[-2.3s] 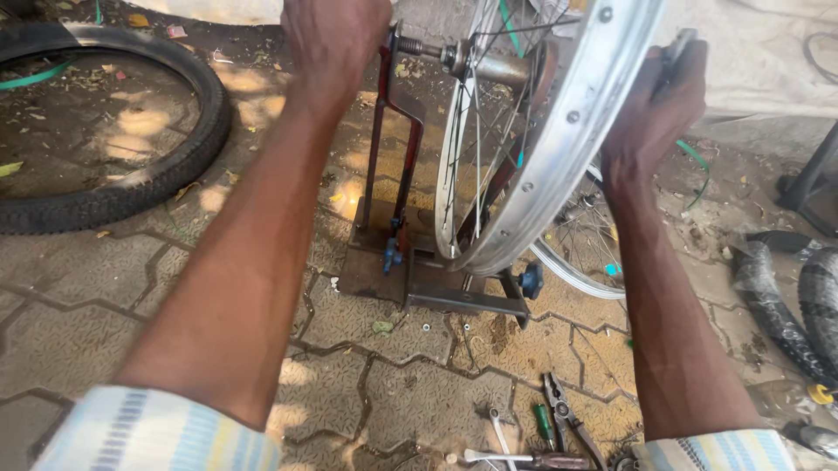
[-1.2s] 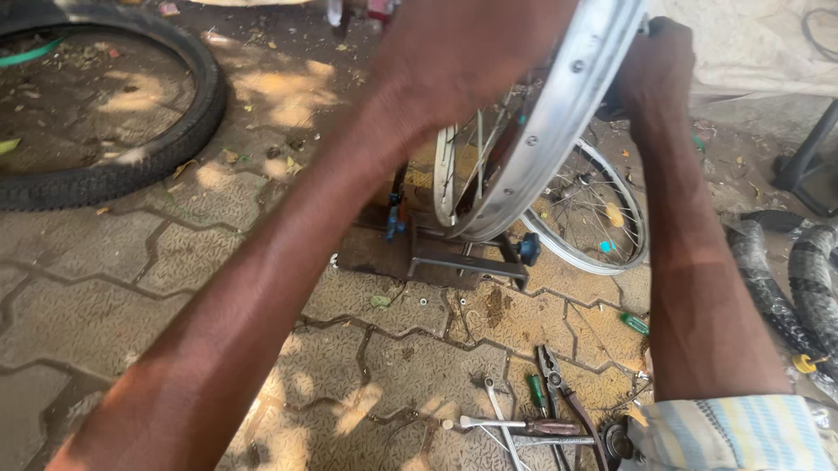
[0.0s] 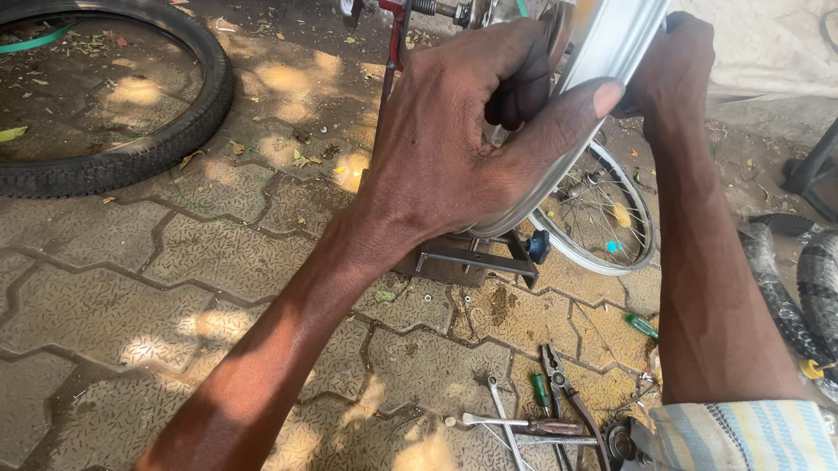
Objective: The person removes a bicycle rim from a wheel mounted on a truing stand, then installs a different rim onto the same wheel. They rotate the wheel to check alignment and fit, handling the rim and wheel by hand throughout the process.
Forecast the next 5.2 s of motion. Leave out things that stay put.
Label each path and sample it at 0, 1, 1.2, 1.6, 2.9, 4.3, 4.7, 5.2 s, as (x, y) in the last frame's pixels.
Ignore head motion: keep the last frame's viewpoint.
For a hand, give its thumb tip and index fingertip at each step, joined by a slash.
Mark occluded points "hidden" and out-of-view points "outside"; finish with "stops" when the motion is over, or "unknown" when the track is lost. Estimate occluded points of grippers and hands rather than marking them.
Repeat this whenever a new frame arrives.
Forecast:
silver spoked bicycle wheel: (570, 81) (548, 93) (548, 93) (548, 93) (548, 93) (561, 111) (545, 101) (561, 96)
round metal spoke wrench: hidden hidden (743, 6) (607, 204) (599, 246) (586, 252) (583, 254) (576, 259)
left hand: (599, 112)/(545, 111) (404, 145)/(388, 162) (407, 189)/(393, 200) (409, 189)/(410, 197) (399, 187)/(405, 231) (532, 66)/(518, 114) (436, 85)/(444, 148) (626, 127)/(569, 84)
right hand: (632, 29)/(634, 49) (645, 31)/(640, 43) (717, 11)/(715, 20) (626, 214)/(593, 225) (645, 254)/(601, 251) (609, 243)/(576, 255) (608, 246)/(578, 257) (601, 251)/(569, 264)

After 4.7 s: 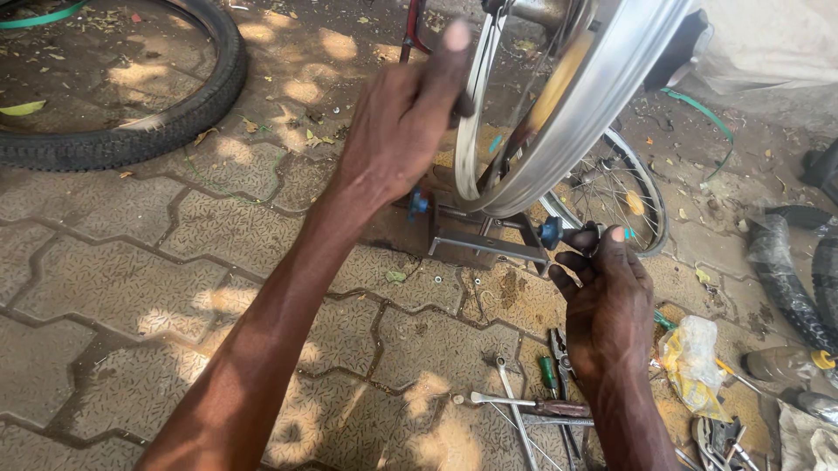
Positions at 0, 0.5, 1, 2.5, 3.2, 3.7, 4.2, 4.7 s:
silver spoked bicycle wheel: (563, 81) (580, 74) (586, 73) (531, 65) (528, 65) (550, 55) (560, 45) (560, 40)
round metal spoke wrench: (596, 237) (588, 242) (578, 243) (575, 171) (563, 165) hidden hidden hidden
left hand: (455, 58)/(459, 126) (652, 95)/(593, 55) (591, 95)/(594, 45) (462, 216)/(465, 202) (450, 221)/(455, 211) (527, 141)/(523, 120) (547, 99)/(551, 79) (551, 100)/(561, 67)
right hand: (621, 229)/(590, 240) (614, 235)/(581, 247) (602, 239)/(576, 252) (550, 194)/(629, 145) (543, 192)/(611, 133) (579, 59)/(605, 14) outside (598, 3)/outside

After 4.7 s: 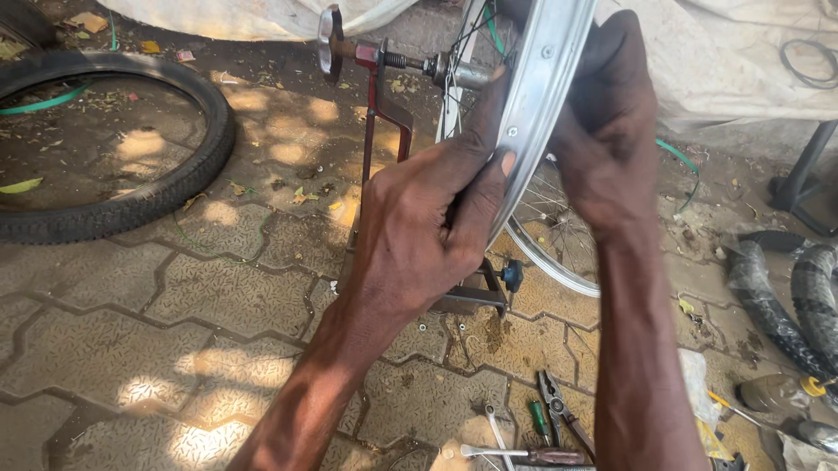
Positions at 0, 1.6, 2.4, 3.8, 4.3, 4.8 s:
silver spoked bicycle wheel: (513, 102) (528, 145) hidden hidden hidden hidden
left hand: (500, 162)/(507, 132) outside/(547, 42) unknown
right hand: (530, 79)/(550, 58) (513, 28)/(554, 27) (524, 116)/(548, 71) (550, 80)/(531, 57) (533, 81)/(535, 57) (648, 74)/(688, 20)

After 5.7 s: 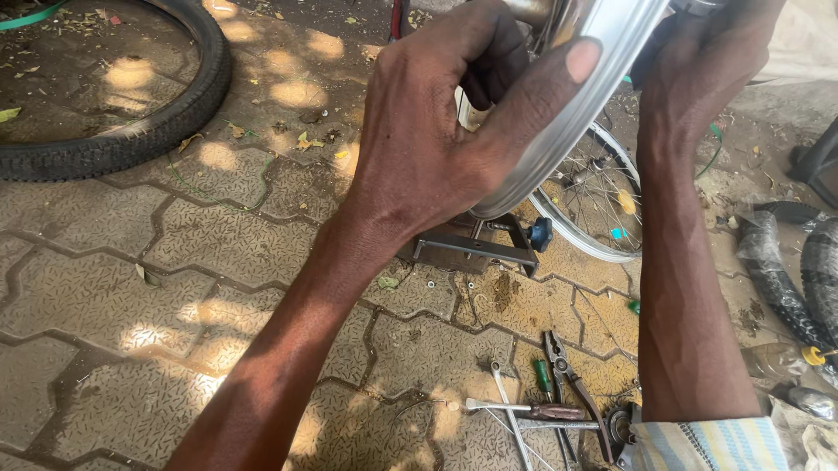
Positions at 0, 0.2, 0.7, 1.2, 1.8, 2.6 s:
silver spoked bicycle wheel: (563, 85) (571, 78) (579, 69) (580, 67) (574, 70) (577, 56)
round metal spoke wrench: (700, 5) (703, 5) (703, 5) (701, 6) (693, 6) (683, 3)
left hand: (585, 77)/(527, 94) (601, 81)/(543, 92) (606, 92)/(536, 108) (602, 96)/(529, 118) (578, 115)/(527, 148) (575, 72)/(550, 89)
right hand: (699, 41)/(713, 3) (699, 41)/outside (700, 40)/outside (697, 44)/outside (697, 18)/outside (695, 22)/outside

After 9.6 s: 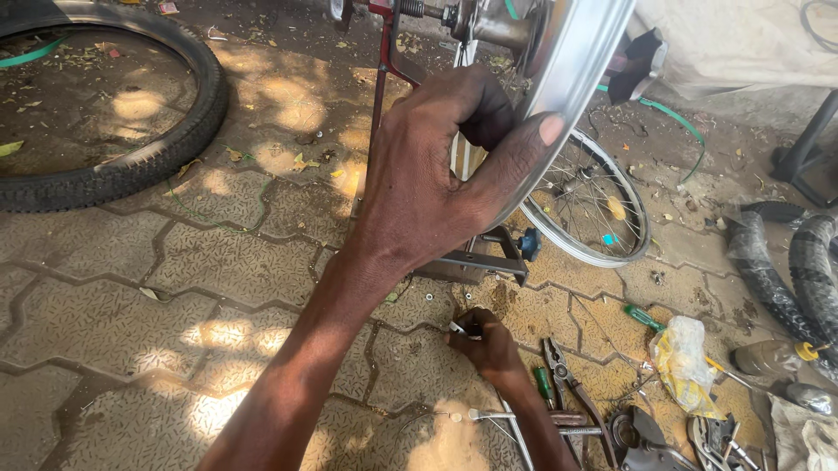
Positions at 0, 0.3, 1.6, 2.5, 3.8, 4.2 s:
round metal spoke wrench: (457, 327) (439, 342) stops
left hand: (552, 141)/(505, 151) (538, 147)/(520, 149) outside outside/(357, 7) outside/(355, 9) outside
right hand: (446, 340)/(457, 337) (469, 315)/(467, 309) (693, 7)/(617, 54) (592, 53)/(596, 81) (610, 86)/(635, 49) (566, 177)/(601, 147)

